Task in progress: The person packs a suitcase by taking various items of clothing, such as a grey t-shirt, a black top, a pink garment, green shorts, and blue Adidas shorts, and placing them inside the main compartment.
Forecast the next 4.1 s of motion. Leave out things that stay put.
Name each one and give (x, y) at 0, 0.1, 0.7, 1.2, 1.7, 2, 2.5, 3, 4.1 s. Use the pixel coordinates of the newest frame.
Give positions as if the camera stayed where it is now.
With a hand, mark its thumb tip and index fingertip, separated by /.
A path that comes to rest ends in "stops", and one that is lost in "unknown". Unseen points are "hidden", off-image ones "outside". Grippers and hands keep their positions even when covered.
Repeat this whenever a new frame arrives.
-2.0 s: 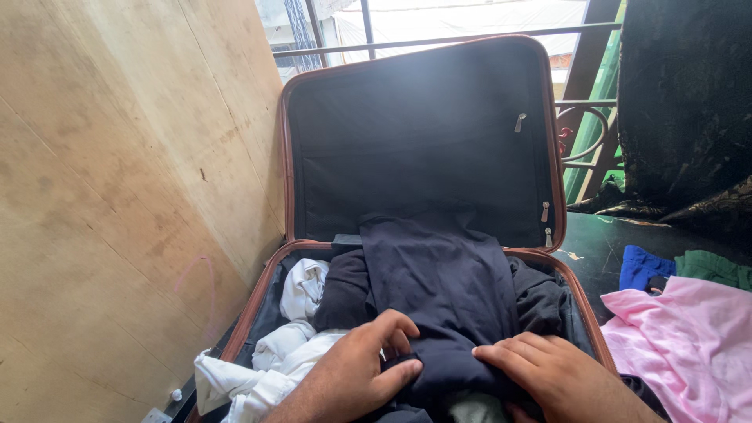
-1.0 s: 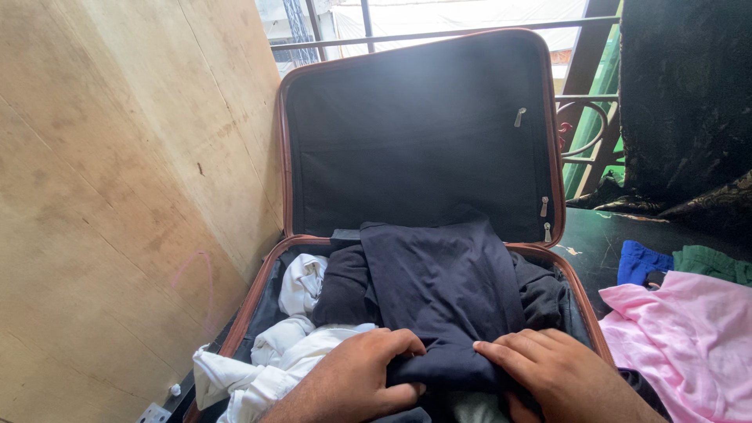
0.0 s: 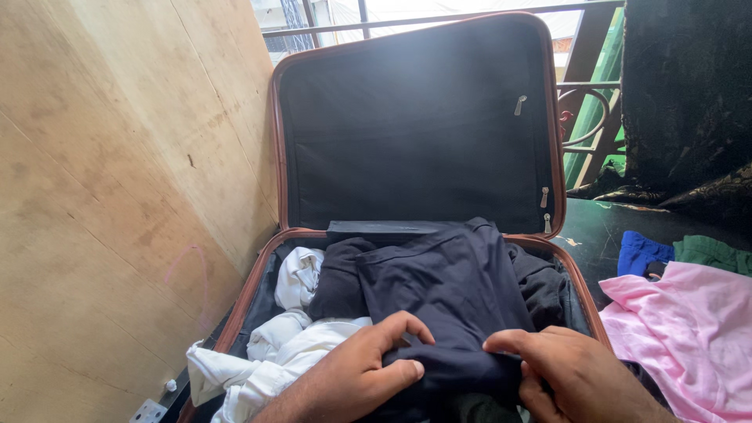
navy blue garment: (444, 311) (446, 316) (446, 322) (446, 328) (451, 335) (449, 334) (452, 343) (456, 351) (440, 290)
left hand: (420, 368)/(423, 345) (424, 365)/(419, 340) (416, 385)/(427, 342) (429, 396)/(425, 349) (417, 370)/(415, 338) (425, 396)/(415, 353) (417, 351)/(406, 336) (415, 355)/(414, 336) (424, 307)/(416, 304)
right hand: (525, 383)/(493, 344) (520, 375)/(491, 333) (528, 400)/(498, 354) (512, 410)/(488, 359) (505, 366)/(500, 336) (507, 398)/(491, 353) (494, 373)/(498, 352) (509, 353)/(488, 333) (464, 301)/(459, 273)

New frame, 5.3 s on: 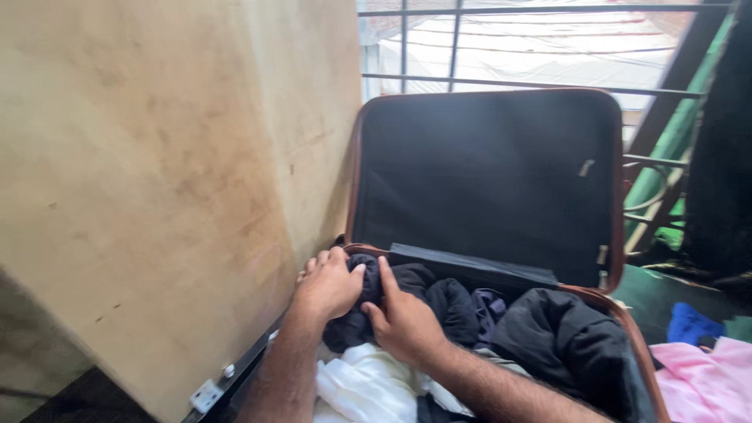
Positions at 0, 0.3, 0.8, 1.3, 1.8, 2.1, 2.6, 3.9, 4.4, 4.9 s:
navy blue garment: (358, 300) (345, 325) (332, 280) stops
pink garment: (707, 378) (707, 378) (707, 378) (707, 378) outside outside outside (457, 281) (436, 316) (447, 317)
left hand: (360, 269)/(340, 259) (378, 265)/(361, 241) (469, 282)/(450, 260) outside outside outside outside (444, 201)/(431, 186) (402, 304)/(413, 295) (428, 303)/(428, 249)
right hand: (366, 311)/(387, 256) (367, 311)/(381, 264) (498, 362)/(494, 290) outside outside outside outside (584, 235)/(578, 211) (534, 326)/(512, 296) (519, 314)/(519, 268)

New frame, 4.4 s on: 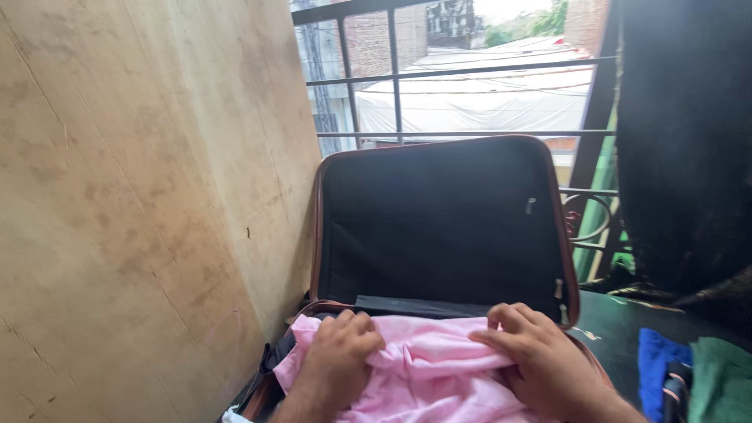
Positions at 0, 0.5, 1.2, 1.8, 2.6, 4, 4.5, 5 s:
pink garment: (417, 364) (429, 360) (460, 386) (461, 394) (464, 393) (445, 375) (408, 374) (414, 372)
left hand: (368, 361)/(378, 350) (391, 357)/(384, 302) (410, 400)/(407, 386) (404, 391)/(416, 353) (416, 392)/(403, 350) (424, 353)/(435, 333) (419, 373)/(377, 314) (414, 363)/(391, 320)
right hand: (501, 368)/(476, 338) (486, 356)/(481, 307) (538, 408)/(508, 369) outside/(518, 361) (542, 417)/(519, 339) (452, 406)/(483, 315) (416, 390)/(431, 320) outside/(432, 347)

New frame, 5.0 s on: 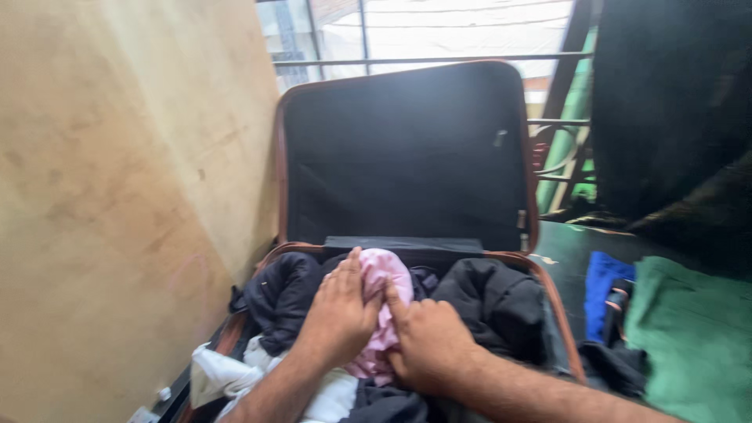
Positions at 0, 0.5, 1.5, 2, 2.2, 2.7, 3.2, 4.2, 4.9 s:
green shorts: (691, 335) (691, 335) (691, 335) (691, 335) (691, 335) outside outside outside (381, 236)
small black garment: (613, 367) (613, 367) (651, 408) (734, 341) (577, 393) stops
left hand: (380, 297)/(357, 258) (385, 289)/(350, 249) (674, 377)/(658, 358) (727, 271)/(724, 259) (731, 313)/(711, 313) (733, 316)/(710, 317) outside/(690, 255) unknown
right hand: (396, 355)/(397, 281) (485, 375)/(462, 286) (751, 407)/(720, 348) (704, 422)/(657, 346) (712, 376)/(672, 307) outside outside unknown

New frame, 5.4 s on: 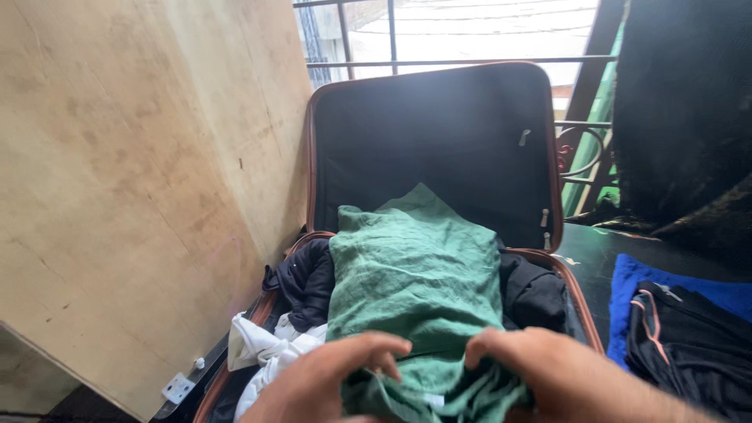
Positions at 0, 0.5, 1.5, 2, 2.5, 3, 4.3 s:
green shorts: (417, 294) (414, 296) (426, 309) (421, 306) (416, 294) (426, 287) (418, 308)
left hand: (376, 412)/(395, 351) (386, 357)/(377, 347) (388, 361)/(373, 320) (390, 356)/(366, 311) (412, 311)/(394, 303) (417, 297)/(396, 274) (404, 290)/(384, 281)
right hand: (498, 409)/(466, 359) (458, 352)/(461, 318) (461, 339)/(459, 340) (452, 396)/(428, 341) (459, 302)/(445, 276) (452, 325)/(439, 275) (467, 318)/(462, 277)

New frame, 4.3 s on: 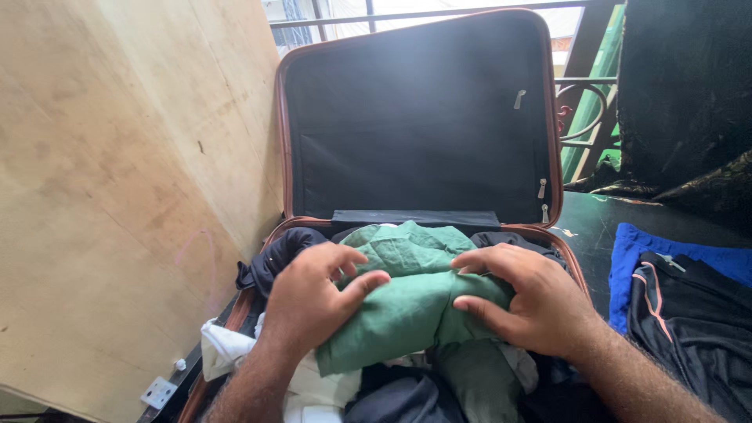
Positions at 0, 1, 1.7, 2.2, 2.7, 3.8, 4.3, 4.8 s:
green shorts: (405, 300) (420, 293) (424, 342) (463, 359) (553, 294) (519, 310) (632, 306) (632, 306)
black track pants with orange piping: (691, 323) (691, 323) (691, 323) (691, 323) (691, 323) (691, 323) (691, 323) (728, 353)
left hand: (387, 285)/(365, 273) (414, 346)/(397, 272) (408, 349)/(380, 299) (394, 381)/(413, 303) (424, 263)/(455, 222) (450, 254)/(474, 240) (649, 272)/(668, 260) (706, 302)/(683, 254)
right hand: (460, 311)/(453, 264) (491, 308)/(443, 262) (462, 330)/(460, 296) (505, 379)/(458, 299) (542, 329)/(535, 245) (479, 337)/(509, 272) (734, 273)/(719, 254) (735, 315)/(749, 298)

